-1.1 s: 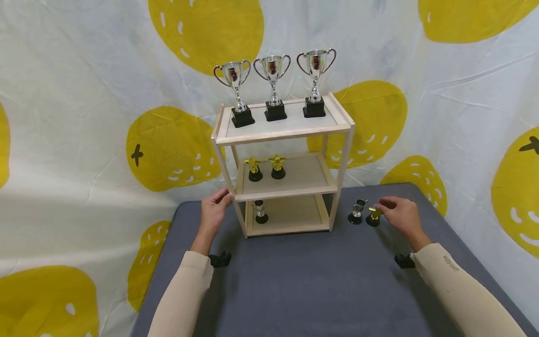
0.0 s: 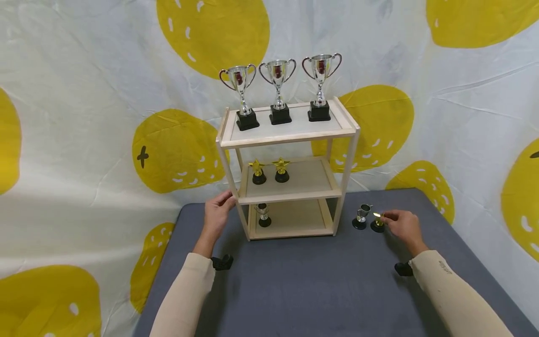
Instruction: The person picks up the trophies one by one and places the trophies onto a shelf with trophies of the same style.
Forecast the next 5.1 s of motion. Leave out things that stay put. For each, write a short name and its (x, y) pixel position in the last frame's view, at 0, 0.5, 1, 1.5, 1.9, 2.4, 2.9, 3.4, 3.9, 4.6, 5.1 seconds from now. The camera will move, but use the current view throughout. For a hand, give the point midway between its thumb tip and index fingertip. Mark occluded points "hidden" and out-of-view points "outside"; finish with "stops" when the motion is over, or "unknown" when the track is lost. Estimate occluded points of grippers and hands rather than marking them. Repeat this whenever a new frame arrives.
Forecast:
small gold star trophy: (378, 222) (378, 223) (378, 222) (376, 223) (375, 221) (374, 219) (372, 219) (369, 218) (364, 215) (358, 214) (353, 213)
right hand: (388, 218) (388, 218) (387, 218) (387, 218) (387, 216) (387, 214) (385, 214) (382, 213) (377, 210) (372, 206) (366, 205)

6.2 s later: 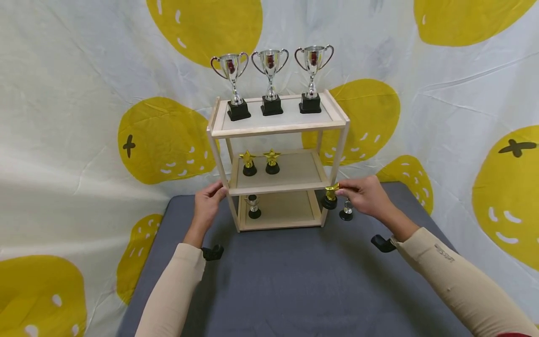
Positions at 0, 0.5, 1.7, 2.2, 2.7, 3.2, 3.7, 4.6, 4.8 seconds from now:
small gold star trophy: (330, 197) (325, 193) (315, 186) (310, 182) (307, 180) (302, 176) (298, 172) (292, 166) (292, 166)
right hand: (342, 190) (337, 187) (327, 178) (322, 175) (317, 173) (311, 169) (307, 164) (302, 157) (302, 156)

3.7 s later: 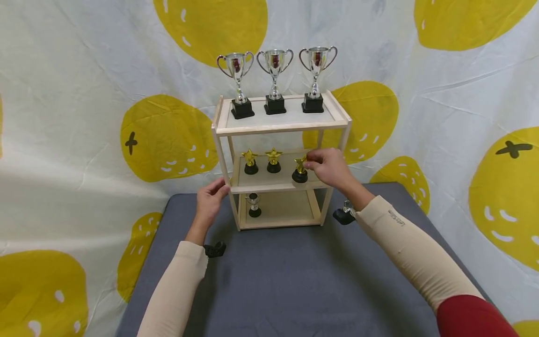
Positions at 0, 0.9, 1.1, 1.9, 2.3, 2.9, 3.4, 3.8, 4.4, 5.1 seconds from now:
right hand: (309, 163) (304, 156) (304, 155) (305, 153) (307, 152) (308, 152) (308, 151) (308, 149) (310, 153) (330, 172)

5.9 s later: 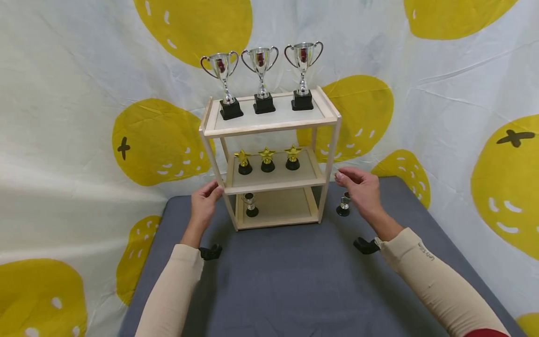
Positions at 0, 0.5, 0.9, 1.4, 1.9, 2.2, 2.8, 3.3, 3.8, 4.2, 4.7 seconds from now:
right hand: (344, 173) (350, 175) (354, 179) (356, 184) (353, 193) (352, 195) stops

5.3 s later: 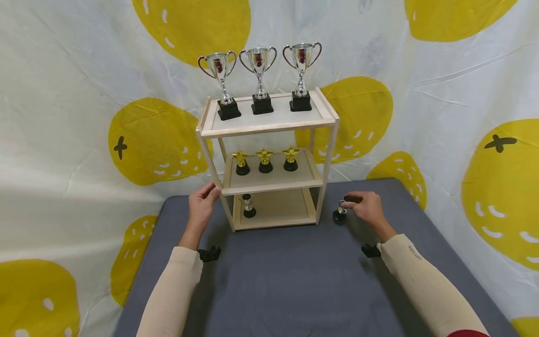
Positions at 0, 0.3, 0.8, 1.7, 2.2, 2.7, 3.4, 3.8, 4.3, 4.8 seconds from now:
small silver cup trophy: (341, 210) (340, 212) (336, 216) (326, 218) (316, 218) (307, 217) (300, 214) (296, 214) (293, 214) (290, 214)
right hand: (350, 200) (349, 202) (344, 206) (333, 210) (322, 210) (313, 208) (304, 206) (300, 206) (296, 207) (293, 206)

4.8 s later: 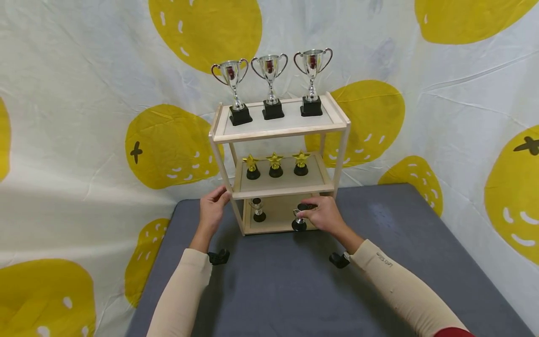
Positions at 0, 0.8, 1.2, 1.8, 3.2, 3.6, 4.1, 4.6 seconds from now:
small silver cup trophy: (300, 218) (296, 216) (296, 214) (296, 213) (294, 209) stops
right hand: (303, 210) (300, 208) (299, 207) (298, 204) (297, 197) stops

